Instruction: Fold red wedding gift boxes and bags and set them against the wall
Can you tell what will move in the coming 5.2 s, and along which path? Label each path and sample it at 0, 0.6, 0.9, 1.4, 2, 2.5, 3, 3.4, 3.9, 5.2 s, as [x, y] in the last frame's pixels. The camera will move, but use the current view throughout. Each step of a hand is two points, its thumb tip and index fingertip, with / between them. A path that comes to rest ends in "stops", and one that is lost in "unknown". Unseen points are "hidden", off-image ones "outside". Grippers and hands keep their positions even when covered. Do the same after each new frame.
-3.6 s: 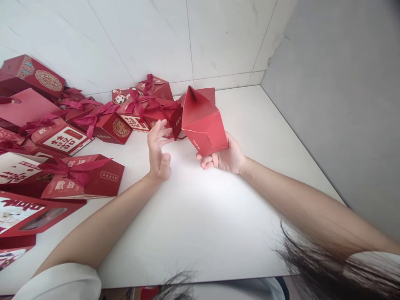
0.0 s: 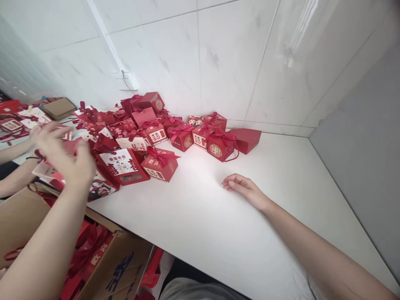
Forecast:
red gift box with long ribbon bow: [160, 164] [184, 162] [239, 171] [246, 169] [244, 160] [249, 173] [249, 167] [248, 171] [248, 174] [250, 175]
left hand: [89, 140]/[78, 126] [189, 169]/[184, 144] [216, 164]/[221, 146] [241, 184]/[241, 161] [237, 172]/[227, 141] [212, 166]/[234, 149] [217, 183]/[234, 156] [240, 184]/[249, 166] [244, 185]/[251, 169] [244, 187]/[252, 171]
right hand: [229, 182]/[225, 183] [241, 169]/[234, 173] [266, 160]/[258, 159] [272, 154]/[257, 159] [267, 169]/[260, 149] [287, 147]/[275, 152] [235, 172]/[232, 175] [257, 182]/[265, 187] [256, 183]/[273, 189] [263, 162]/[273, 166]

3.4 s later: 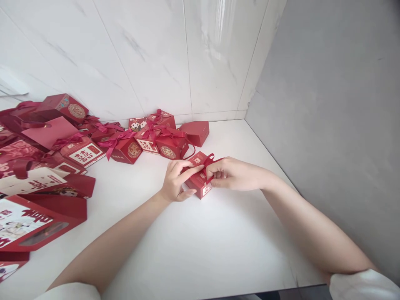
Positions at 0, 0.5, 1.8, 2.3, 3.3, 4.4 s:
red gift box with long ribbon bow: [200, 174] [201, 177] [203, 176] [201, 179] [200, 185] [187, 239]
left hand: [196, 192]/[202, 167] [202, 190]/[204, 170] [202, 191]/[205, 171] [189, 162]/[189, 160] [200, 181]/[195, 183] [13, 250]/outside
right hand: [210, 183]/[219, 186] [210, 185]/[225, 186] [213, 158]/[222, 160] [219, 153]/[212, 151] [192, 197]/[192, 205] [179, 232]/[171, 203]

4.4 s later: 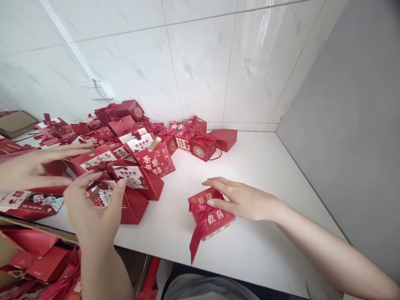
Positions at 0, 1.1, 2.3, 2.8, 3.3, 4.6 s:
red gift box with long ribbon bow: [211, 213] [201, 221] stops
red floral gift bag with gold handle: [156, 160] [218, 160] [290, 131] stops
red gift bag with white label and loop strap: [139, 146] [186, 169] [256, 126] [251, 111] stops
red gift bag with white label and loop strap: [132, 137] [199, 162] [273, 124] [266, 114] stops
red gift bag with white label and window: hidden [148, 148] [148, 148] [148, 149] [216, 170] [272, 142]
red floral gift bag with dark strap: hidden [118, 166] [118, 166] [118, 166] [118, 166] [114, 181]
left hand: [124, 181]/[102, 170] [194, 177]/[174, 148] [203, 140]/[200, 135] [148, 141]/[143, 140] [206, 157]/[201, 159] [122, 156]/[96, 152]
right hand: [209, 201]/[202, 184] [224, 166]/[223, 166] [253, 146]/[260, 138] [236, 141]/[240, 130] [224, 164]/[224, 161] [274, 138]/[273, 139]

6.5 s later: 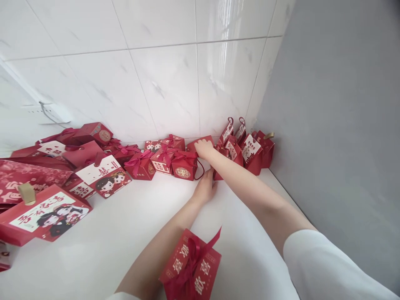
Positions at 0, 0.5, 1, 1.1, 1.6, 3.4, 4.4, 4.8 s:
plain red triangular gift bag: [201, 147] [203, 147] [213, 142] [211, 142] [211, 137] stops
red gift bag with cartoon couple: [104, 177] [104, 177] [104, 177] [104, 177] [104, 177] [198, 139] stops
cartoon couple gift bag with gold handle: [45, 217] [45, 217] [45, 217] [45, 217] [45, 217] hidden [193, 187] [202, 184]
left hand: [216, 183]/[218, 170] [218, 182]/[216, 166] [218, 182]/[216, 166] [218, 183]/[216, 167] [123, 146]/[119, 138] unknown
right hand: [197, 150]/[196, 148] [195, 148]/[191, 142] [212, 138]/[214, 131] [213, 142]/[214, 131] [207, 144]/[207, 132] [200, 134]/[201, 132] [201, 183]/[196, 174] [218, 174]/[215, 174]

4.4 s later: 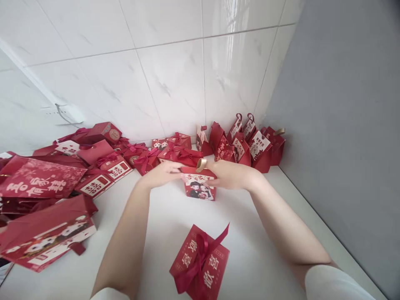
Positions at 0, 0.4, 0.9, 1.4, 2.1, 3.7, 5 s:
cartoon couple gift bag with gold handle: [199, 183] [209, 181] [212, 157] stops
hexagonal red box with bow and gold emblem: [146, 162] [146, 162] [146, 162] [149, 164] [192, 140] [197, 135] [197, 135]
red cartoon gift bag with dark strap: [50, 233] [50, 233] [50, 233] [50, 233] [50, 233] [132, 256] [188, 175]
left hand: [187, 174]/[188, 170] [194, 170]/[196, 157] [192, 164]/[188, 155] [157, 158]/[142, 152] [189, 147]/[173, 132] [146, 229]/[122, 223] [132, 258]/[121, 229]
right hand: [208, 180]/[203, 171] [225, 170]/[222, 171] [213, 155]/[217, 148] [222, 145]/[223, 143] [222, 152]/[222, 150] [203, 183]/[198, 174] [208, 181]/[205, 177]

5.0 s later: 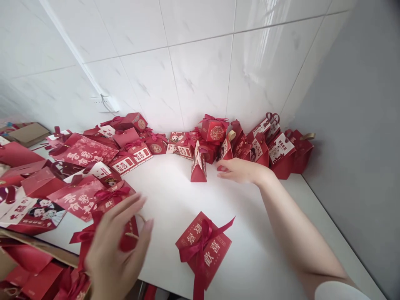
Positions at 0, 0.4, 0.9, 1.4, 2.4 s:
red gift box with long ribbon bow: [203, 247] [203, 247] [203, 247] [203, 247] [200, 219]
hexagonal red box with bow and cord handle: [119, 233] [121, 225] [182, 170] stops
red floral gift bag: [80, 197] [80, 197] [80, 197] [102, 202] [142, 154]
left hand: [149, 219]/[143, 195] [126, 233]/[96, 210] [167, 185]/[154, 164] [96, 167]/[53, 183] [122, 158]/[95, 156]
right hand: [219, 174]/[216, 170] [219, 174]/[217, 170] [221, 172]/[219, 168] [217, 255]/[185, 209] [197, 239]/[192, 213]

